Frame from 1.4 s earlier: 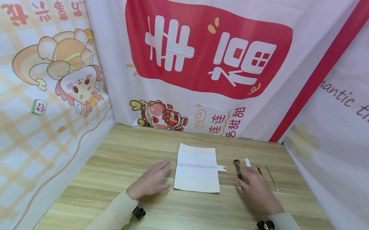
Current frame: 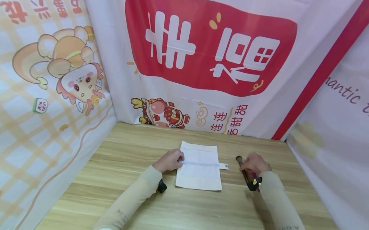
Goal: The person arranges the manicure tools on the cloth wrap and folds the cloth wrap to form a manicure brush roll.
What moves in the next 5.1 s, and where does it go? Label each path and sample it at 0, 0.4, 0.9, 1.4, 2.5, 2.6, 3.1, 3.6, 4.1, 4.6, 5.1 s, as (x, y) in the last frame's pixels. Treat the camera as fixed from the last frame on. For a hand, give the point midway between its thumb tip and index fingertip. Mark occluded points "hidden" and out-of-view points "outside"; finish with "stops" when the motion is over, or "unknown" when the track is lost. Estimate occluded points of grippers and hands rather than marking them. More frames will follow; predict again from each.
brush with dark red handle: (243, 169) (242, 168) (223, 161) (196, 151) (186, 147) (186, 148) (186, 154) (185, 158) (185, 159) (185, 161) (185, 163)
left hand: (180, 162) (180, 162) (180, 162) (180, 162) (181, 161) (181, 161) (181, 161) (179, 163) (177, 175) stops
right hand: (239, 169) (238, 166) (218, 158) (192, 148) (183, 144) (183, 145) (184, 152) (184, 155) (184, 152) (184, 153) (182, 156)

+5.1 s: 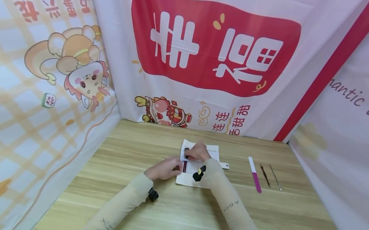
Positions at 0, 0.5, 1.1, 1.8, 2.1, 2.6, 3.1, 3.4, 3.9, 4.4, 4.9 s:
brush with dark red handle: (186, 160) (186, 161) (184, 168) stops
pink and white nail file: (255, 174) (255, 174) (255, 174) (255, 174) (253, 174) (254, 174) (249, 170) (234, 157) (211, 146) (201, 142) (196, 148)
left hand: (178, 172) (178, 172) (182, 164) (189, 161) stops
right hand: (184, 155) (184, 156) (216, 157) (253, 168) (252, 170) (251, 171) (246, 165) (232, 152) (210, 142) (200, 138) (195, 145)

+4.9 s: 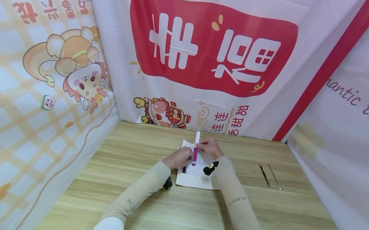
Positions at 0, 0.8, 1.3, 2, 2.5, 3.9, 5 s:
pink and white nail file: (196, 149) (194, 158) (194, 161) (194, 163) (194, 164) (194, 169) (194, 169)
right hand: (194, 145) (193, 154) (193, 155) (192, 148) (191, 150) (247, 164) (260, 171)

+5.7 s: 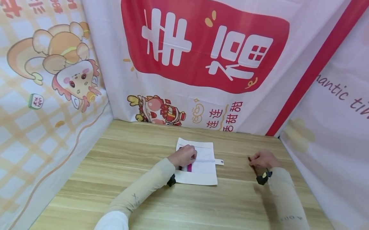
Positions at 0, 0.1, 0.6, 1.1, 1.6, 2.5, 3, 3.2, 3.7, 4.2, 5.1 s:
thin dark brown manicure tool: (253, 166) (248, 164) (222, 154) (201, 147) (197, 149) (196, 156) (196, 158) (196, 159) (195, 160) (195, 167) (195, 167)
right hand: (248, 164) (243, 161) (217, 150) (197, 143) (195, 145) (195, 152) (195, 152) (195, 153) (194, 154) (209, 146) (271, 162)

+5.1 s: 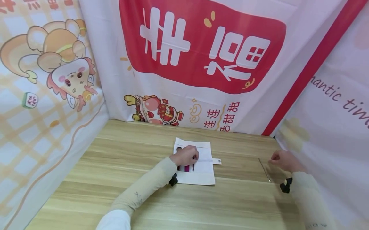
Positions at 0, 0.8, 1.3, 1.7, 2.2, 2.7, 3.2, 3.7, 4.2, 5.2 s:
silver metal cuticle pusher: (265, 171) (264, 168) (263, 168) (257, 169) (238, 163) (209, 152) (201, 149) (200, 151) (199, 155) (201, 158)
right hand: (267, 161) (260, 165) (261, 167) (254, 167) (231, 156) (205, 144) (200, 140) (199, 145) (197, 150) (202, 154)

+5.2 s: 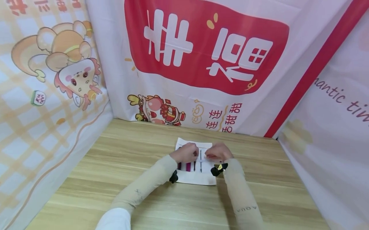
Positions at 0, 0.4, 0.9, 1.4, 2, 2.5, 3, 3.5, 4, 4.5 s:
left hand: (194, 157) (183, 150) (179, 148) unknown
right hand: (204, 154) (212, 160) (207, 182) (202, 190) unknown

